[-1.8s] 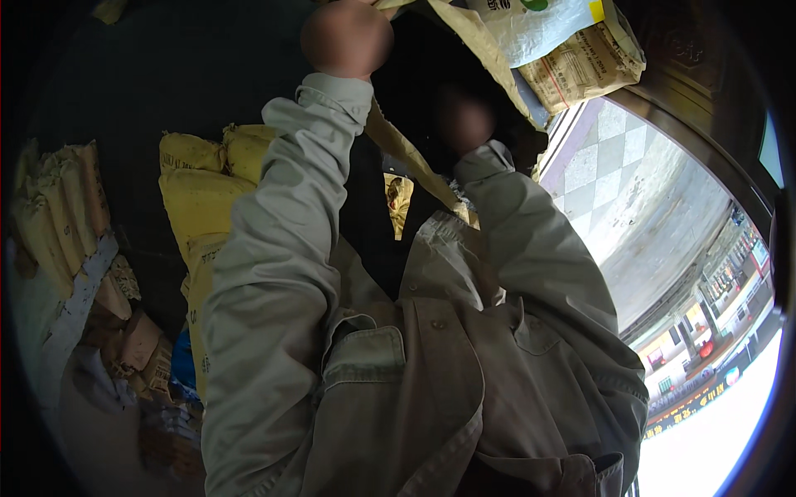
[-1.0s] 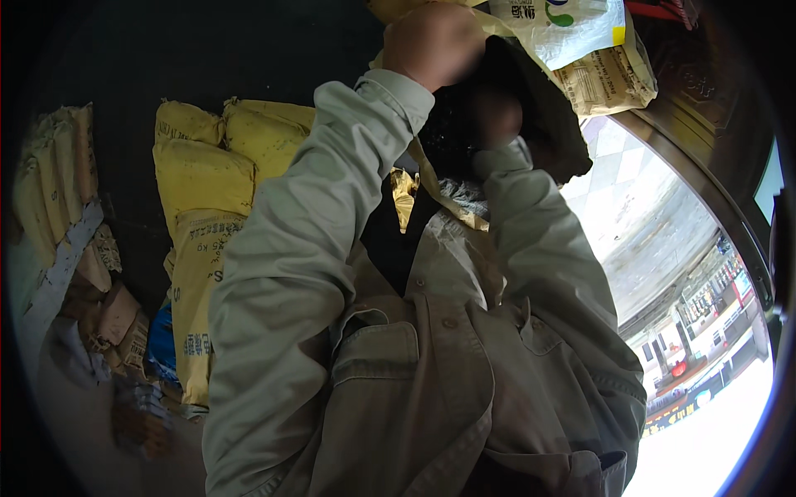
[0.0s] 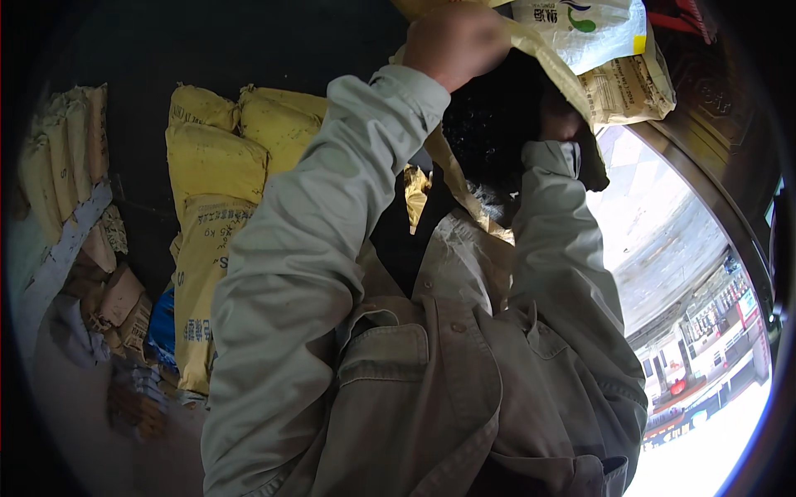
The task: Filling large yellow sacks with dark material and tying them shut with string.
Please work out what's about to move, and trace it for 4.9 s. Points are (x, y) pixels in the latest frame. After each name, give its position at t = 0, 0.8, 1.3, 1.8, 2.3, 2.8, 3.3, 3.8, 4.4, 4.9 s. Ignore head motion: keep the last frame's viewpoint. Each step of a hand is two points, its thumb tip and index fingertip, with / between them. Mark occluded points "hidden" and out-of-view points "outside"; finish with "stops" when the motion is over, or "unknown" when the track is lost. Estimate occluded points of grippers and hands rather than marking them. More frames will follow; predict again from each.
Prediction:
yellow sack of black strips: (504, 118) (476, 120) (463, 120) (498, 115) (500, 101) (494, 83) (498, 93) (488, 102) (485, 96) (503, 86)
left hand: (512, 35)/(497, 25) (487, 33)/(476, 24) (459, 43)/(447, 37) (484, 77)/(490, 63) (439, 43)/(437, 41) (436, 83)/(439, 78) (446, 107)/(433, 74) (380, 138)/(378, 121) (368, 141)/(364, 121) (363, 87)/(356, 83)
right hand: (551, 86)/(551, 85) (468, 56)/(476, 53) (481, 62)/(486, 57) (515, 86)/(533, 57) (486, 54)/(512, 18) outside (450, 25)/(457, 15) (446, 27)/(459, 8) (442, 45)/(457, 17) (602, 116)/(606, 104)

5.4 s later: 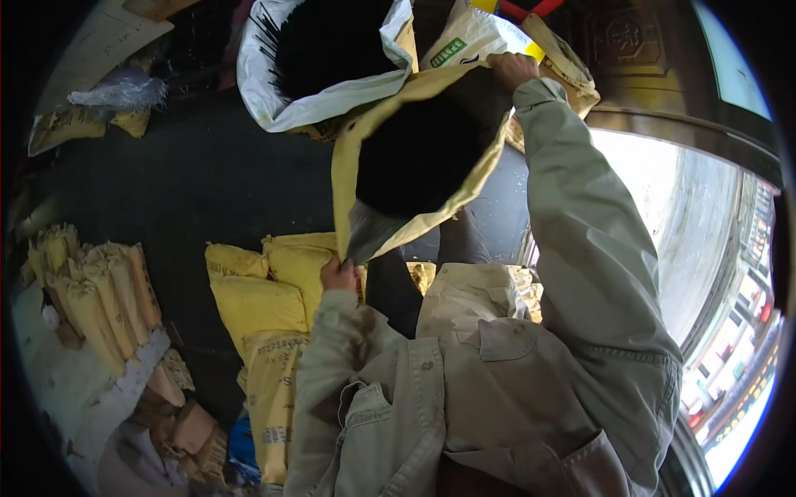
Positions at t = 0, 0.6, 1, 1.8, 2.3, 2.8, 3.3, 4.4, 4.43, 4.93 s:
yellow sack of black strips: (417, 159) (421, 164) (399, 178) (392, 153) (411, 158) (382, 148) (441, 185) (333, 320) (327, 315) (215, 261)
left hand: (349, 258)/(352, 260) (376, 247)/(379, 248) (386, 240)/(389, 236) (377, 234)/(378, 235) (343, 256)/(341, 247) (305, 243)/(296, 231) (402, 301)/(410, 297) (384, 398)/(393, 394) (377, 396)/(387, 393) (262, 381)/(271, 378)
right hand: (497, 61)/(491, 56) (498, 104)/(486, 94) (443, 109)/(452, 107) (436, 97)/(435, 69) (475, 78)/(473, 75) (415, 35)/(402, 36) (529, 120)/(528, 132) (353, 220)/(377, 241) (348, 213)/(371, 234) (263, 143)/(283, 161)

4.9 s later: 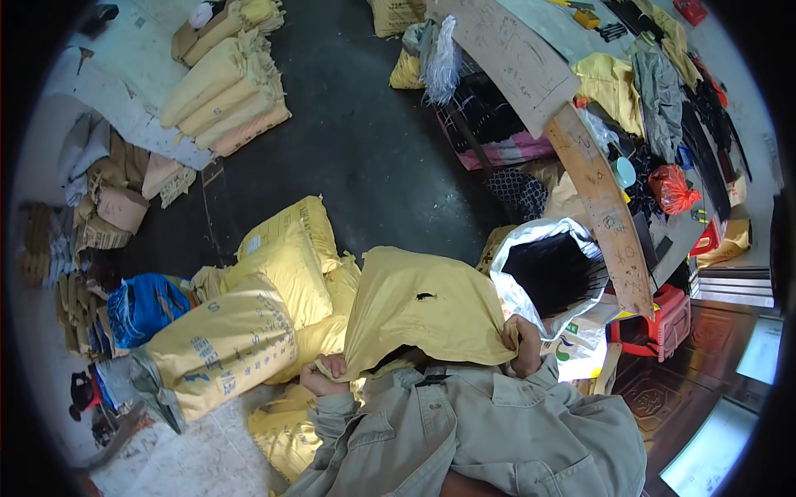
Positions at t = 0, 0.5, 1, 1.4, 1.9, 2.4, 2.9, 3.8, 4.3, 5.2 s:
yellow sack of black strips: (425, 311) (352, 189) (372, 98) (377, 58) (368, 47) (399, 41) (406, 42) (412, 31) stops
length of white string: hidden hidden hidden hidden hidden hidden hidden hidden (450, 31) (426, 16)
left hand: (311, 360)/(323, 368) (271, 245)/(277, 253) (274, 119)/(278, 124) (297, 53)/(298, 57) (332, 23)/(329, 27) (378, 12)/(379, 13) (388, 11)/(395, 15) (406, 19)/(410, 20) (448, 31)/(448, 32) (398, 18)/(397, 17)
right hand: (515, 319)/(509, 335) (442, 180)/(436, 198) (434, 95)/(426, 103) (422, 63)/(414, 65) (400, 68)/(392, 65) (444, 59)/(438, 56) (428, 49)/(432, 47) (462, 33)/(462, 34) (463, 36)/(468, 38) (451, 39)/(456, 40)

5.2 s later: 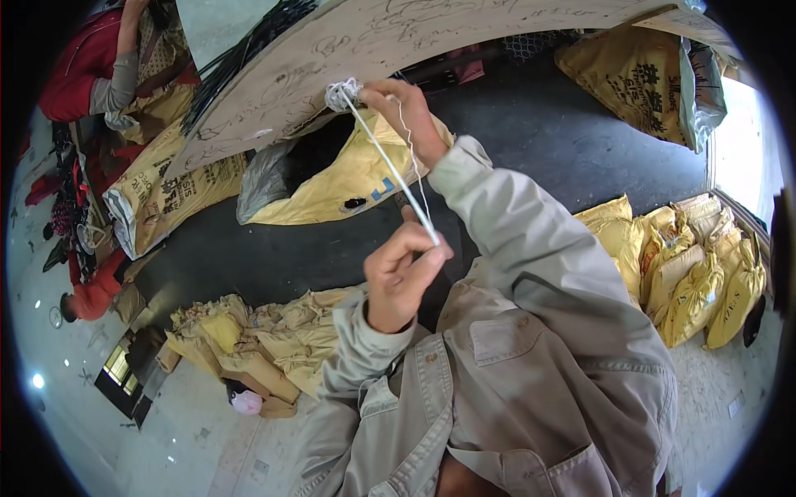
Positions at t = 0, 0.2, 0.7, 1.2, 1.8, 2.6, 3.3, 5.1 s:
length of white string: (396, 174) (355, 217) (233, 293) (299, 385) (272, 431) (276, 386) (281, 426) (266, 416)
left hand: (439, 256)/(436, 256) (366, 280)/(368, 282) (217, 475)/(227, 474) (221, 486)/(235, 496) (265, 439)/(276, 437) (245, 381)/(244, 371) (238, 364)/(239, 357) (221, 351)/(219, 343)
right hand: (372, 97)/(371, 88) (391, 85)/(390, 82) (368, 105)/(370, 86) (328, 282)/(324, 277) (273, 423)/(272, 419) (272, 390)/(280, 380) (625, 413)/(653, 372) outside

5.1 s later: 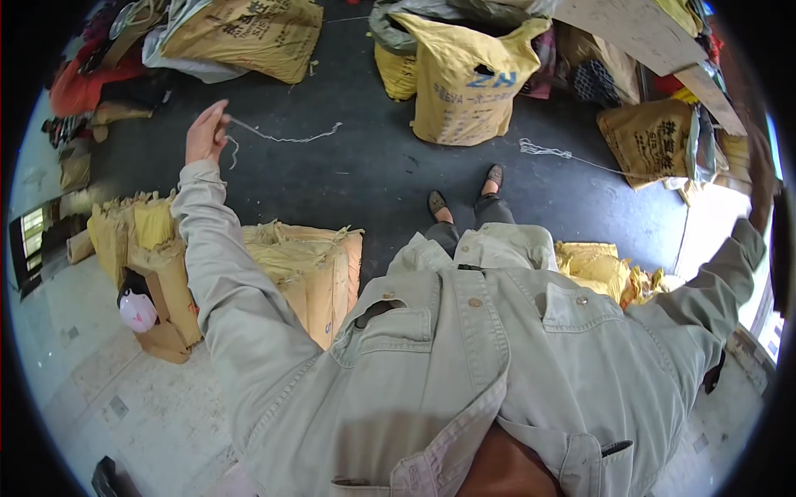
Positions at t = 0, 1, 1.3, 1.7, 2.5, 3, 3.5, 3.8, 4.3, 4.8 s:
length of white string: (280, 138) (440, 84) (486, 78) (562, 132) (618, 112) (603, 106) (565, 48) (497, 82) (504, 138) (579, 128)
left hand: (219, 108)/(224, 102) (346, 15)/(354, 2) (344, 53)/(349, 43) (471, 85)/(458, 46) (587, 102)/(585, 119) (589, 80)/(583, 102) outside (248, 3)/outside (342, 137)/(333, 150) (550, 94)/(545, 85)

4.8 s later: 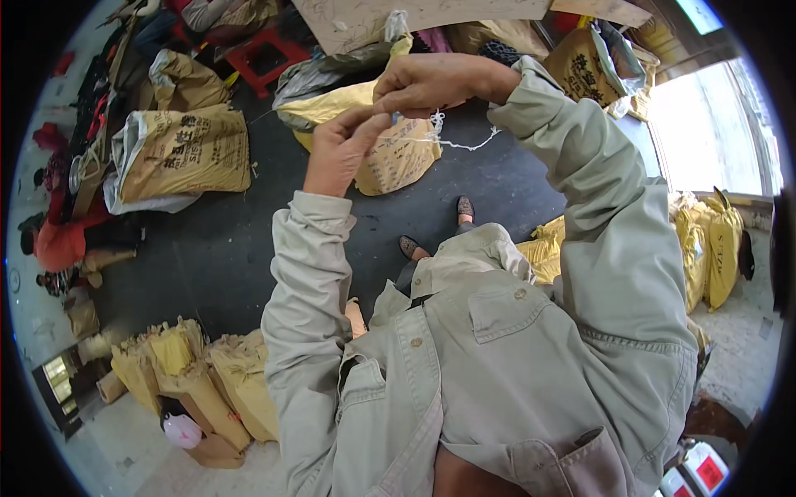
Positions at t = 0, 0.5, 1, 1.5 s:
length of white string: (429, 137) (370, 93) (391, 181) (307, 237)
left hand: (384, 126)/(385, 117) (252, 143)/(259, 143) (131, 320)/(134, 326) (140, 298)/(142, 297)
right hand: (383, 117)/(390, 124) (512, 75)/(511, 83) (602, 103)/(603, 102) (558, 54)/(552, 48)

